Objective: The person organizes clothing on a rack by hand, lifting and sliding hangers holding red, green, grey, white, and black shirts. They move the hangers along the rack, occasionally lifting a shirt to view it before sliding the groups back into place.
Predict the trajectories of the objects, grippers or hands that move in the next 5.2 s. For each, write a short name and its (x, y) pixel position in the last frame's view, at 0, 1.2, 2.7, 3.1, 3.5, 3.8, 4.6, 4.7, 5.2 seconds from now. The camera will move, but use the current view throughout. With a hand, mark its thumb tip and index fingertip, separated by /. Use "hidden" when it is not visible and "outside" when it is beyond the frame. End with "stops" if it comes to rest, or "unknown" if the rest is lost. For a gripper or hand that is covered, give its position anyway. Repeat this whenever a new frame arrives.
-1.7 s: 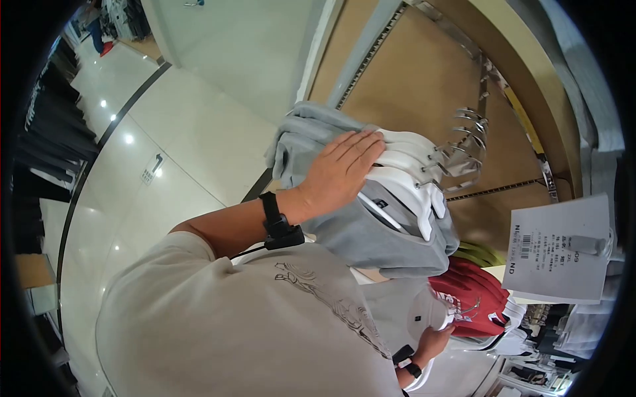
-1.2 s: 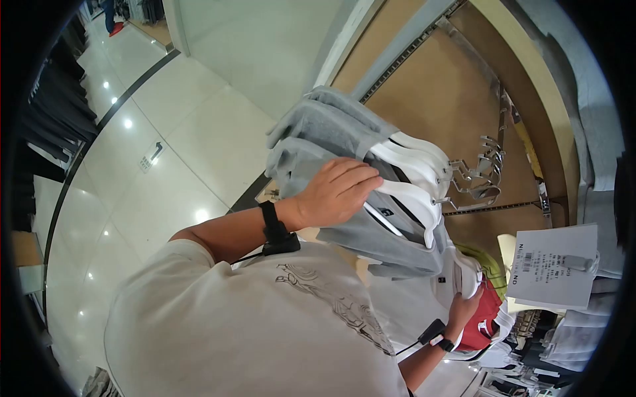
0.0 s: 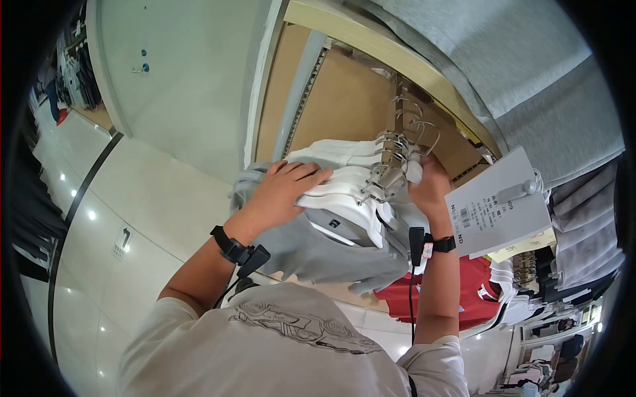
bunch of grey T-shirts on hangers: (318, 243) (310, 224) (353, 265) (316, 240) stops
bunch of white T-shirts on hangers: (358, 159) (328, 159) (375, 214) stops
bunch of red T-shirts on hangers: (467, 298) (467, 298) (467, 298) (467, 298) (467, 298) (467, 298) (467, 298) (467, 298) (477, 307)
left hand: (305, 202)/(329, 174) (321, 174)/(322, 141) (285, 202)/(284, 177) (257, 335)/(253, 331) (364, 342)/(363, 335) (457, 308)/(468, 299) (475, 283)/(482, 273) (479, 285)/(486, 273) (488, 276)/(498, 266)
right hand: (416, 181)/(422, 150) (390, 219)/(401, 202) (356, 352)/(361, 349) outside outside outside (387, 384)/(386, 384) (384, 384)/(382, 383) (390, 380)/(387, 378)

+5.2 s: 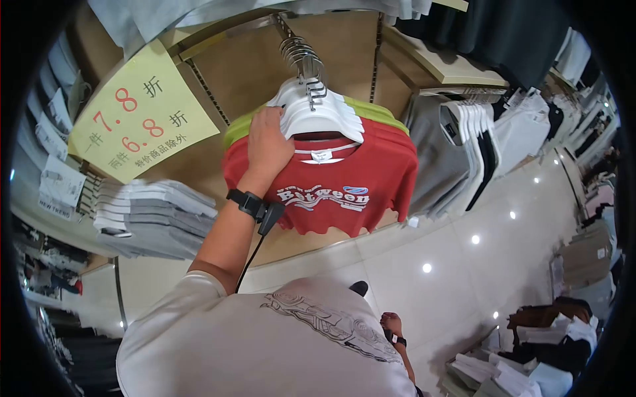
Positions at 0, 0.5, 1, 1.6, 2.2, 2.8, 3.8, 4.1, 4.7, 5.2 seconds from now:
bunch of red T-shirts on hangers: (323, 184) (335, 181) (330, 185) (322, 182) (313, 223) (267, 234) (297, 187) (306, 146) (294, 140) (296, 151)
bunch of green T-shirts on hangers: (243, 127) (243, 127) (243, 127) (243, 127) (243, 127) (276, 155) (411, 243) (403, 252) (396, 246) (393, 233)
left hand: (288, 135)/(282, 112) (297, 144)/(290, 128) (293, 141)/(285, 122) (283, 139)/(283, 119) (267, 206)/(264, 177) (235, 237)/(225, 211) (280, 146)/(285, 129) (279, 101)/(284, 86) (272, 98)/(272, 86) (278, 111)/(268, 95)
right hand: (381, 314)/(379, 313) (406, 267)/(404, 266) (380, 147)/(393, 115) (345, 135)/(340, 111) (345, 136)/(350, 107) (324, 105)/(322, 82) (458, 249)/(464, 235) (458, 280)/(468, 269) (453, 277)/(464, 263) (444, 231)/(451, 214)

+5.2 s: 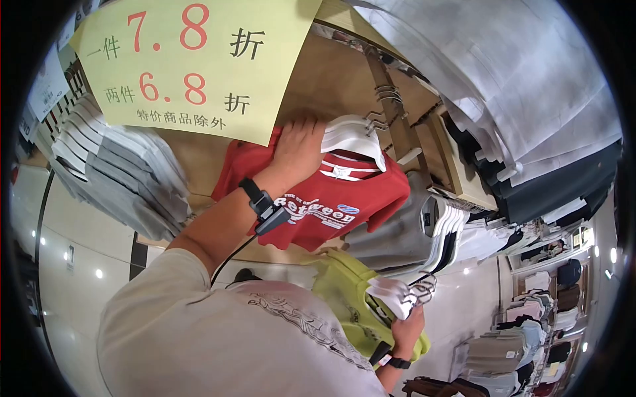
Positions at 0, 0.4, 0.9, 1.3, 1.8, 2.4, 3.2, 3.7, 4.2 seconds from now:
bunch of red T-shirts on hangers: (318, 197) (276, 140) (276, 140) (276, 140) (296, 142) (391, 165) (384, 183) stops
bunch of green T-shirts on hangers: (358, 298) (348, 262) (321, 226) (318, 219) (298, 219) (314, 216) stops
left hand: (320, 146)/(322, 125) (351, 205)/(356, 181) (316, 196)/(320, 159) (313, 206)/(321, 157) (296, 161)/(294, 126) (300, 156)/(305, 130) (366, 273)/(370, 272) (401, 297)/(402, 293) (425, 264)/(421, 255)
right hand: (401, 312)/(413, 301) (417, 245)/(426, 224) (375, 190)/(381, 170) (371, 186)/(382, 157) (365, 192)/(381, 165) (367, 196)/(390, 165) (308, 375)/(307, 375) (336, 364)/(334, 362) (346, 379)/(343, 379)

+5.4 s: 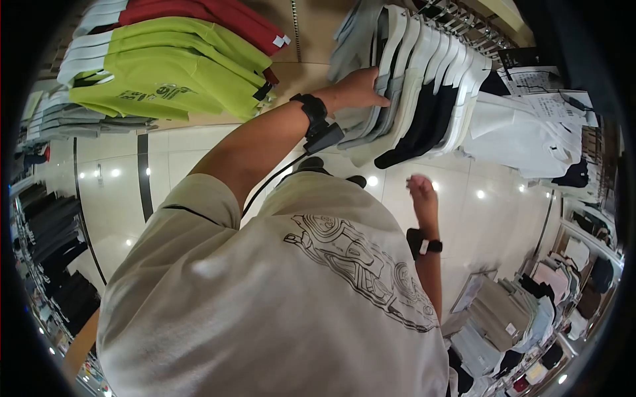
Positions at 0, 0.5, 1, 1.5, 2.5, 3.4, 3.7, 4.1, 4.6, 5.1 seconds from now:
pair of grey T-shirts on hangers: (366, 84) (368, 68) (368, 63) (343, 89) (300, 75) (318, 80) (312, 83) (311, 80) (320, 74) (320, 82)
pair of cream T-shirts on hangers: (407, 99) (407, 99) (415, 89) (396, 93) (381, 82) (352, 82) stops
black T-shirt on hanger: (421, 114) (421, 114) (421, 114) (421, 114) (421, 114) (421, 114) (421, 114) (392, 80) (378, 88) (370, 92)
pair of black T-shirts on hangers: (440, 117) (440, 117) (440, 117) (440, 117) (440, 117) (440, 117) (440, 117) (439, 106) (420, 89) (414, 93)
left hand: (387, 105)/(383, 80) (391, 105)/(381, 80) (407, 78)/(402, 68) (355, 64)/(358, 58) outside outside outside stops
right hand: (409, 184)/(410, 179) (391, 136)/(396, 110) (398, 125)/(415, 108) (402, 132)/(420, 113) (389, 115)/(410, 105) (338, 110)/(363, 97) (387, 107)/(409, 87) (407, 100)/(431, 93) (372, 102)/(393, 93) (389, 109)/(412, 90)

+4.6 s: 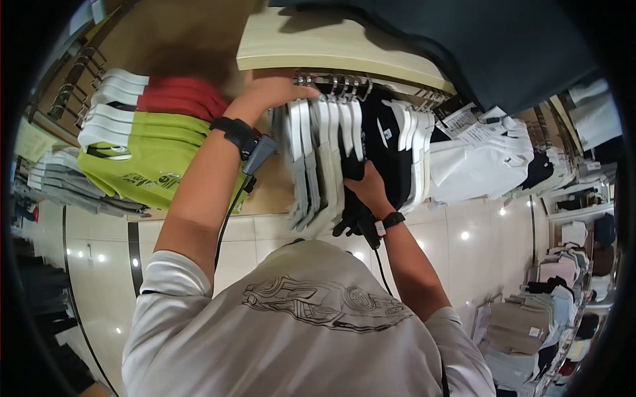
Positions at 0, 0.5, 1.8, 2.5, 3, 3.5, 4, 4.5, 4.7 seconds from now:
pair of black T-shirts on hangers: (383, 159) (380, 163) (359, 169) (364, 173) stops
white printed T-shirt on hanger: (415, 164) (415, 164) (376, 157) (380, 165) stops
pair of off-white T-shirts on hangers: (425, 162) (425, 162) (386, 148) (397, 162) (400, 156) (399, 152) (410, 157) stops
right hand: (347, 180)/(362, 168) (361, 182)/(376, 162) (366, 174)/(384, 154) (373, 174)/(374, 167) (372, 175)/(391, 152) (372, 169)/(386, 160) (399, 167)/(409, 161) (394, 169)/(404, 161) (395, 165)/(409, 155)

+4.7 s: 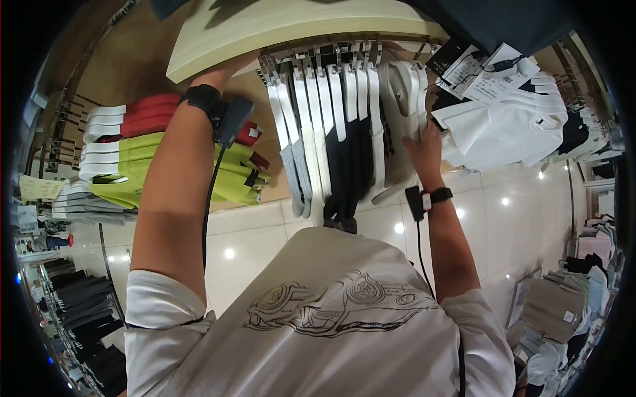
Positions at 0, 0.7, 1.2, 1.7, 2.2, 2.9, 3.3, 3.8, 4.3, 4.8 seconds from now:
pair of grey T-shirts on hangers: (292, 154) (292, 154) (292, 154) (292, 154) (292, 154) (292, 154) (292, 154) (287, 135) (285, 141) (279, 144)
pair of cream T-shirts on hangers: (315, 151) (315, 151) (315, 151) (315, 151) (315, 151) (315, 151) (315, 151) (311, 123) (305, 119) (300, 116)
black T-shirt on hanger: (332, 157) (332, 157) (332, 157) (332, 157) (332, 157) (332, 157) (332, 157) (337, 154) (331, 142) (332, 125)
pair of black T-shirts on hangers: (355, 154) (355, 154) (355, 154) (355, 154) (355, 154) (355, 154) (355, 154) (363, 153) (369, 130) (368, 134)
white printed T-shirt on hanger: (378, 144) (388, 142) (398, 146) (417, 231) (449, 235) (433, 136) (422, 127) (426, 122) stops
pair of off-white T-shirts on hangers: (404, 134) (429, 130) stops
right hand: (405, 137)/(420, 124) (389, 154)/(393, 138) (411, 183)/(413, 166) (446, 272)/(444, 263) (473, 251)/(473, 246) (432, 142)/(433, 128) (416, 145)/(422, 122) (354, 149)/(377, 119) (368, 143)/(386, 115) (372, 145)/(384, 136)

